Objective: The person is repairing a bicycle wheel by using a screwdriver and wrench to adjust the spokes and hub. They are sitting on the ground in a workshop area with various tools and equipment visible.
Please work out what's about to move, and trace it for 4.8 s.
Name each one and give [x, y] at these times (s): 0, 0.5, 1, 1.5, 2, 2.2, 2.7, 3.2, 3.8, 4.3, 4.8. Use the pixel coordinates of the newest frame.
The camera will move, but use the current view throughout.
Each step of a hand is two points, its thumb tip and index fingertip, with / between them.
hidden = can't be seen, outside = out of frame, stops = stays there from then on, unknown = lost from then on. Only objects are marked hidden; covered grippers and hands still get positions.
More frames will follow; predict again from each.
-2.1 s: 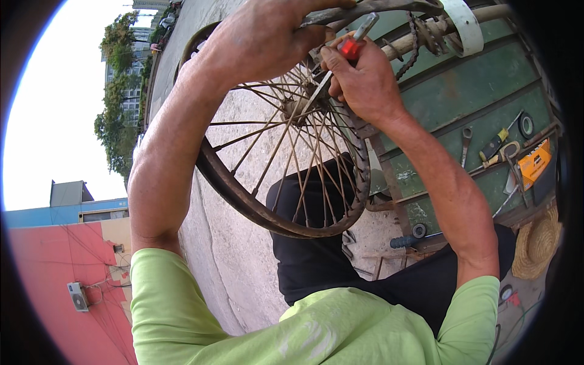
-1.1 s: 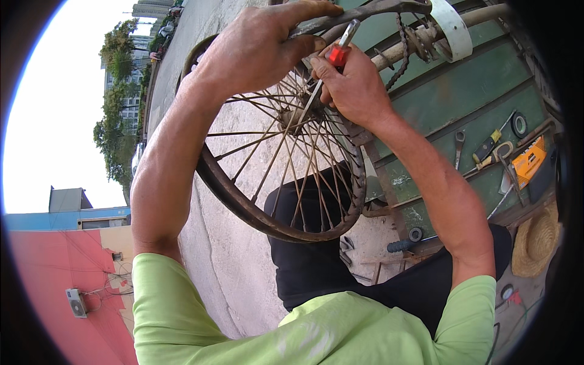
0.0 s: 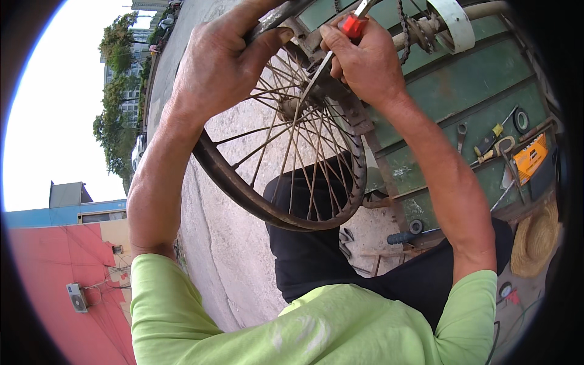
red-handled screwdriver: [335, 47] [356, 42] [342, 53] [320, 63] [323, 61] [323, 60] [320, 54] [317, 56] [317, 62] [310, 67] [337, 38]
long dark metal wrench: [278, 16] [228, 6] hidden hidden hidden hidden [249, 9] outside outside [280, 16] [247, 5]
left hand: [280, 29]/outside [252, 4]/outside outside [259, 4]/outside [260, 7]/outside [258, 7]/outside [260, 16]/outside [261, 15]/outside [244, 1]/outside [273, 48]/[278, 9] [250, 13]/outside
right hand: [323, 31]/[331, 39] outside/[372, 10] [335, 31]/[339, 43] [305, 55]/[316, 56] [309, 53]/[322, 58] [309, 52]/[322, 58] [307, 45]/[316, 52] [304, 46]/[316, 51] [305, 52]/[315, 52] [295, 59]/[308, 57] outside/[344, 17]

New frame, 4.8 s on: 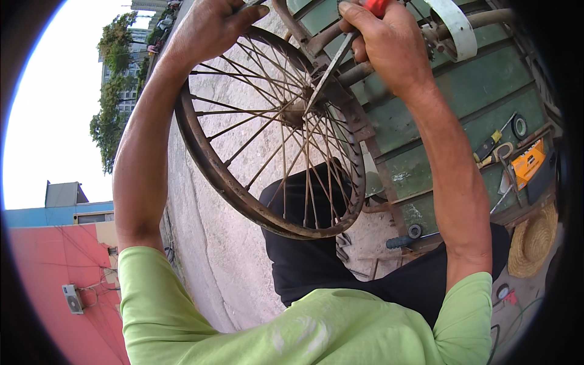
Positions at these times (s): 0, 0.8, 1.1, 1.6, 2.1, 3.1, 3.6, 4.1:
red-handled screwdriver: [349, 42] [352, 74] [352, 81] [353, 78] [355, 72] [353, 75] [374, 66] [377, 68]
long dark metal wrench: [255, 3] hidden hidden hidden [372, 14] [379, 24] [382, 36] [384, 38]
left hand: [259, 12]/outside [264, 7]/outside [260, 11]/outside [266, 7]/outside [317, 16]/[354, 5] [336, 52]/[358, 19] [337, 63]/[360, 39] [340, 63]/[357, 42]
right hand: [352, 1]/[357, 20] [353, 52]/[352, 66] [351, 60]/[352, 68] [353, 58]/[353, 68] [347, 58]/[351, 64] [346, 60]/[350, 63] [352, 57]/[354, 69] [358, 59]/[357, 71]

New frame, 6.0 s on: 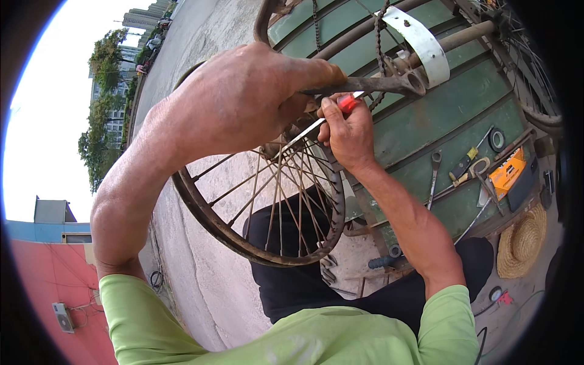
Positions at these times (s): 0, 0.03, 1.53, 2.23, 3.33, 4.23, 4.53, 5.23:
red-handled screwdriver: [325, 118] [325, 118] [346, 96] [356, 92] [331, 112] [326, 118] [328, 114] [322, 118]
long dark metal wrench: [351, 84] [351, 86] [237, 47] hidden hidden hidden [317, 55] [320, 60]
left hand: [299, 101]/[330, 77] [297, 97]/[329, 76] [248, 51]/[257, 17] [225, 35]/[224, 9] [218, 49]/[223, 17] [229, 49]/[238, 19] [265, 82]/[297, 47] [274, 101]/[299, 55]
right hand: [323, 101]/[328, 104] [323, 101]/[328, 102] [348, 73]/[347, 82] [367, 62]/[364, 71] [330, 91]/[330, 101] [319, 102]/[326, 105] [317, 102]/[324, 103] [315, 105]/[320, 107]

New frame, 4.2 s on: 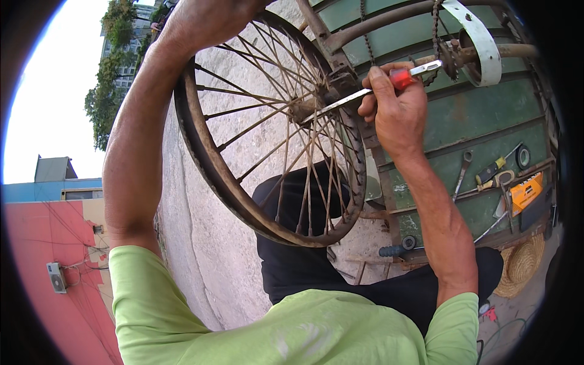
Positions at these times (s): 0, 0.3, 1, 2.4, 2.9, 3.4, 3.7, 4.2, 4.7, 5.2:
red-handled screwdriver: [376, 89] [378, 85] [371, 88] [398, 76] [379, 87] [380, 86] [377, 86] [377, 85] [388, 83] [404, 73]
long dark metal wrench: hidden [402, 15] [416, 19] [276, 7] [329, 1] outside [416, 39] [432, 2] [373, 19] hidden
left hand: outside [336, 26]/outside [355, 48]/[390, 6] [286, 20]/outside [293, 26]/outside [305, 26]/outside [354, 38]/[394, 14] [356, 15]/outside [311, 43]/[339, 12] [290, 1]/outside
right hand: [372, 70]/[376, 75] [370, 69]/[374, 72] [366, 72]/[370, 75] [403, 54]/[401, 62] [382, 67]/[383, 73] [380, 67]/[382, 74] [374, 71]/[375, 75] [372, 69]/[375, 74] [387, 63]/[390, 67] [407, 49]/[405, 58]

